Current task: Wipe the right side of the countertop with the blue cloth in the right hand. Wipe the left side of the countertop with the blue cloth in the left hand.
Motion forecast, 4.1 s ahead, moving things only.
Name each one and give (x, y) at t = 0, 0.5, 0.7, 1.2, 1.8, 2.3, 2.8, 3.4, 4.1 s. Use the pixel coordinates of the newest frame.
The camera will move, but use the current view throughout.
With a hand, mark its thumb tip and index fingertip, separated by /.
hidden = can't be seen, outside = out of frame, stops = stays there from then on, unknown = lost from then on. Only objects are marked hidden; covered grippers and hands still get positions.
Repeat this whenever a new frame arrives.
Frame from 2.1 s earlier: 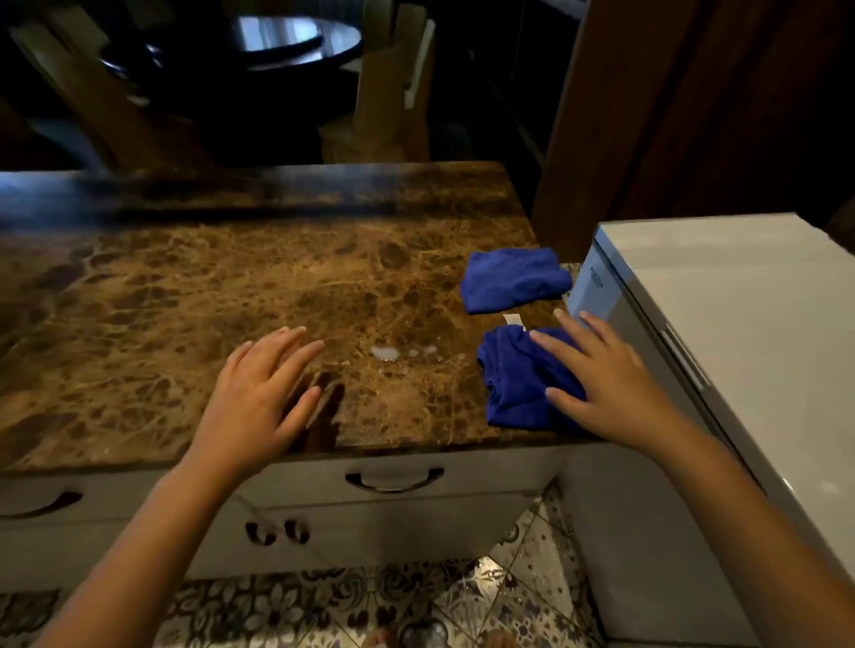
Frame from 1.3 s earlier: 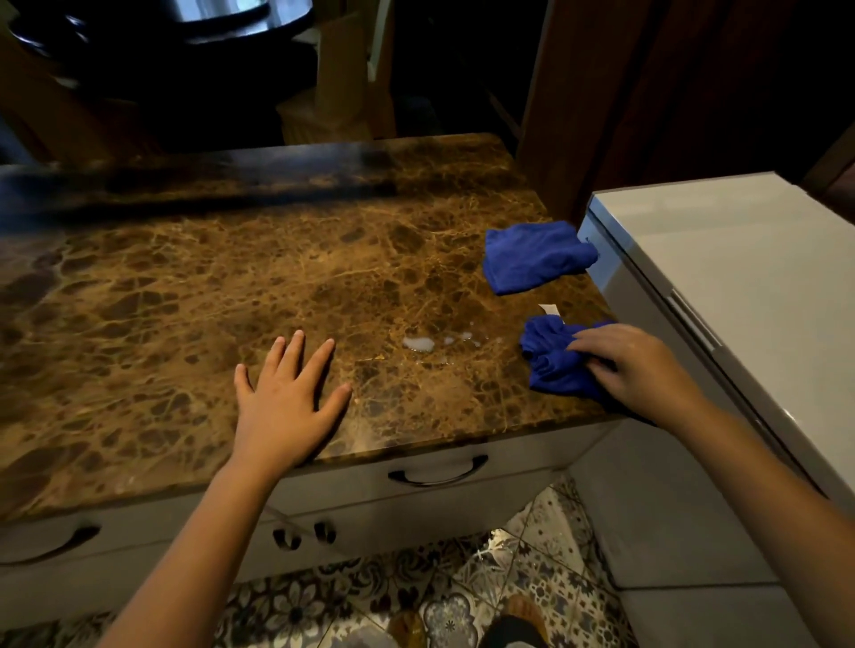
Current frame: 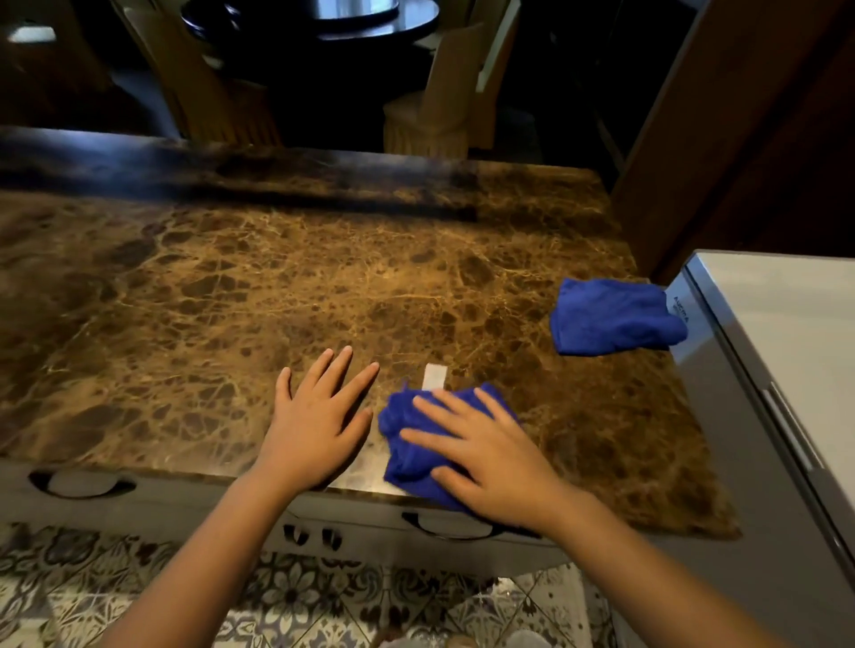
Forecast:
dark blue cloth with white tag: (438, 441) (441, 413) (408, 439) (421, 470) (676, 413) (627, 449) (632, 457) (667, 458) (669, 457)
left hand: (369, 407)/(374, 360) (345, 402)/(346, 357) (345, 404)/(344, 359) (345, 404)/(344, 358) (473, 453)/(460, 391) (473, 450)/(460, 392) (475, 450)/(461, 392) (527, 371)/(507, 320) (628, 337)/(636, 305)
right hand: (433, 465)/(403, 426) (424, 407)/(416, 371) (400, 453)/(378, 404) (433, 505)/(422, 481) (688, 432)/(675, 394) (638, 481)/(612, 429) (610, 480)/(599, 409) (609, 469)/(605, 395) (605, 466)/(607, 391)

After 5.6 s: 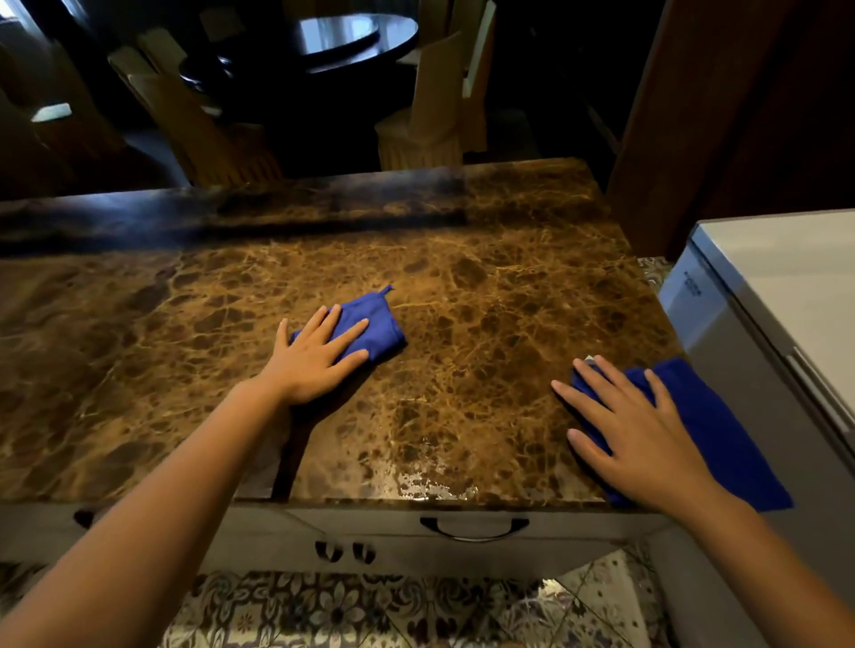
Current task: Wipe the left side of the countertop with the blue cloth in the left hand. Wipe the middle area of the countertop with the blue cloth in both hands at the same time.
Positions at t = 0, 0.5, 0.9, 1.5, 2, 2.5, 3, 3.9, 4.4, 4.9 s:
dark blue cloth with white tag: (684, 433) (676, 429) (676, 431) (680, 435) (680, 430) (683, 432) (685, 437) (652, 438) (649, 439) (643, 437)
lighter blue folded cloth: (355, 331) (365, 307) (415, 422) (388, 522) (393, 312) (481, 423) (463, 499) (452, 313) (521, 424) (524, 455)
left hand: (366, 348)/(365, 320) (388, 320)/(384, 286) (436, 461)/(451, 408) (389, 562)/(409, 504) (415, 324)/(415, 294) (500, 461)/(522, 413) (470, 545)/(502, 502) (483, 319)/(478, 292) (549, 451)/(568, 408) (567, 501)/(584, 452)
right hand: (567, 427)/(555, 381) (568, 424)/(555, 379) (571, 426)/(557, 380) (574, 426)/(557, 380) (571, 425)/(556, 381) (584, 418)/(562, 373) (578, 413)/(563, 365) (623, 402)/(617, 356) stops

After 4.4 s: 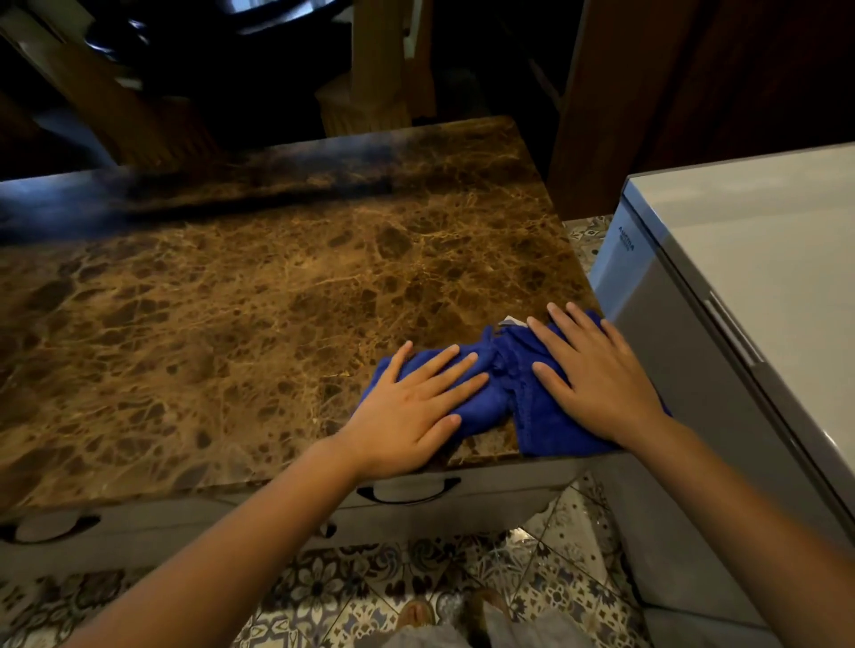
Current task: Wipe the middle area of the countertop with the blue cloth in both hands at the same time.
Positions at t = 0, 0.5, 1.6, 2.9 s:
lighter blue folded cloth: (441, 389) (446, 419) (416, 348) (538, 260)
left hand: (463, 412)/(483, 368) (481, 457)/(500, 410) (405, 374)/(423, 327) (521, 271)/(523, 226)

